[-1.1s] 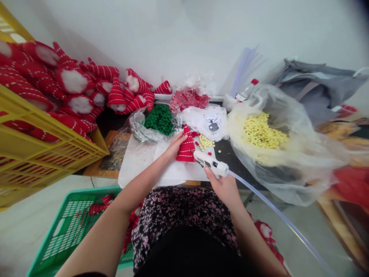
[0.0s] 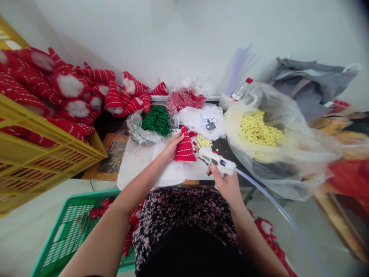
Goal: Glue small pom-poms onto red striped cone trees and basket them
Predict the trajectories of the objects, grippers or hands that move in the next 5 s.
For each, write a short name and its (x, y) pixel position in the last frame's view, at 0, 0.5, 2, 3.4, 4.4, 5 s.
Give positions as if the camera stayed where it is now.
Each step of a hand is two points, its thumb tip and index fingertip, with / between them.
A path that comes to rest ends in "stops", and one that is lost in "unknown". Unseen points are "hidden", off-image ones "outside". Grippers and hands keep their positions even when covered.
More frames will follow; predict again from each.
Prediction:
white hot glue gun: (217, 162) (215, 161) (202, 168) (206, 157) (214, 153) (218, 152)
right hand: (211, 166)/(209, 175) (210, 164)/(209, 176) (196, 171)/(199, 176) (199, 161)/(200, 161) (209, 155)/(207, 169) (210, 155)/(208, 162)

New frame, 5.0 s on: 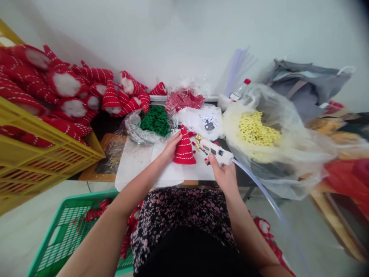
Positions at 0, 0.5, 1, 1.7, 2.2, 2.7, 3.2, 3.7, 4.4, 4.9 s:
white hot glue gun: (217, 152) (208, 152) (208, 151) (208, 149) (213, 157) (225, 177) (223, 163) (217, 156) stops

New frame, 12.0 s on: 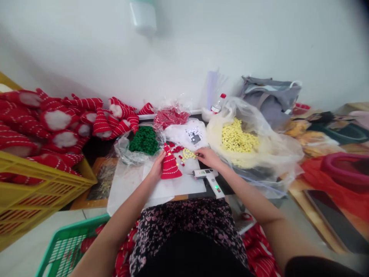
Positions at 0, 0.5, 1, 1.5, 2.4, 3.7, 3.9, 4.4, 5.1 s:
small yellow pom-pom: hidden (196, 155) (183, 163) (169, 170) stops
right hand: (198, 157)/(195, 156) (196, 157)/(193, 155) (168, 170)/(167, 175) (196, 140)/(193, 141) (172, 165)/(169, 166) (179, 166)/(174, 165) (178, 170)/(173, 170) (181, 167)/(176, 168) (191, 161)/(187, 163)

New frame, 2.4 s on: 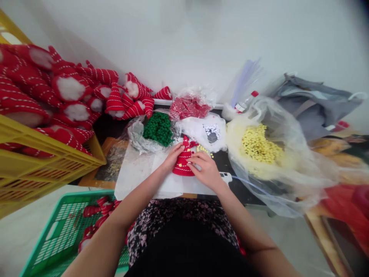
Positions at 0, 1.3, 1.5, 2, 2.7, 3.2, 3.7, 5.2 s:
right hand: (188, 162)/(184, 163) (196, 165)/(190, 162) (194, 168)/(188, 168) (198, 166)/(192, 165) (207, 161)/(201, 161) (186, 156)/(180, 157) (183, 155)/(179, 155) (172, 136)/(168, 137)

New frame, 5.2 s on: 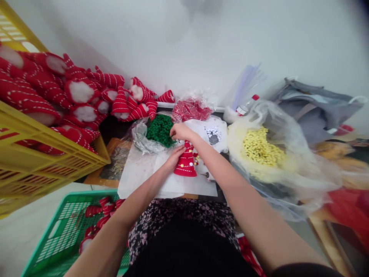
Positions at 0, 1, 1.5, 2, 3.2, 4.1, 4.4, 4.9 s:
red striped cone tree: (186, 161) (186, 160) (185, 159) (182, 161) (100, 241) hidden hidden hidden
small yellow pom-pom: (182, 165) (181, 165) (179, 163) (174, 165) (89, 251) hidden hidden hidden
small white pom-pom: (191, 164) (190, 163) (188, 162) (183, 164) (106, 248) hidden hidden hidden
left hand: (187, 148)/(187, 146) (186, 147)/(187, 145) (186, 147)/(187, 145) (184, 146)/(187, 144) (113, 209)/(115, 204) (131, 130)/(129, 127) (137, 132)/(135, 127) (133, 162)/(132, 152)
right hand: (175, 137)/(170, 138) (197, 146)/(193, 144) (191, 156)/(188, 156) (191, 158)/(189, 159) (231, 172)/(228, 172) (229, 187)/(233, 188) (234, 213)/(219, 209) (220, 219)/(204, 202)

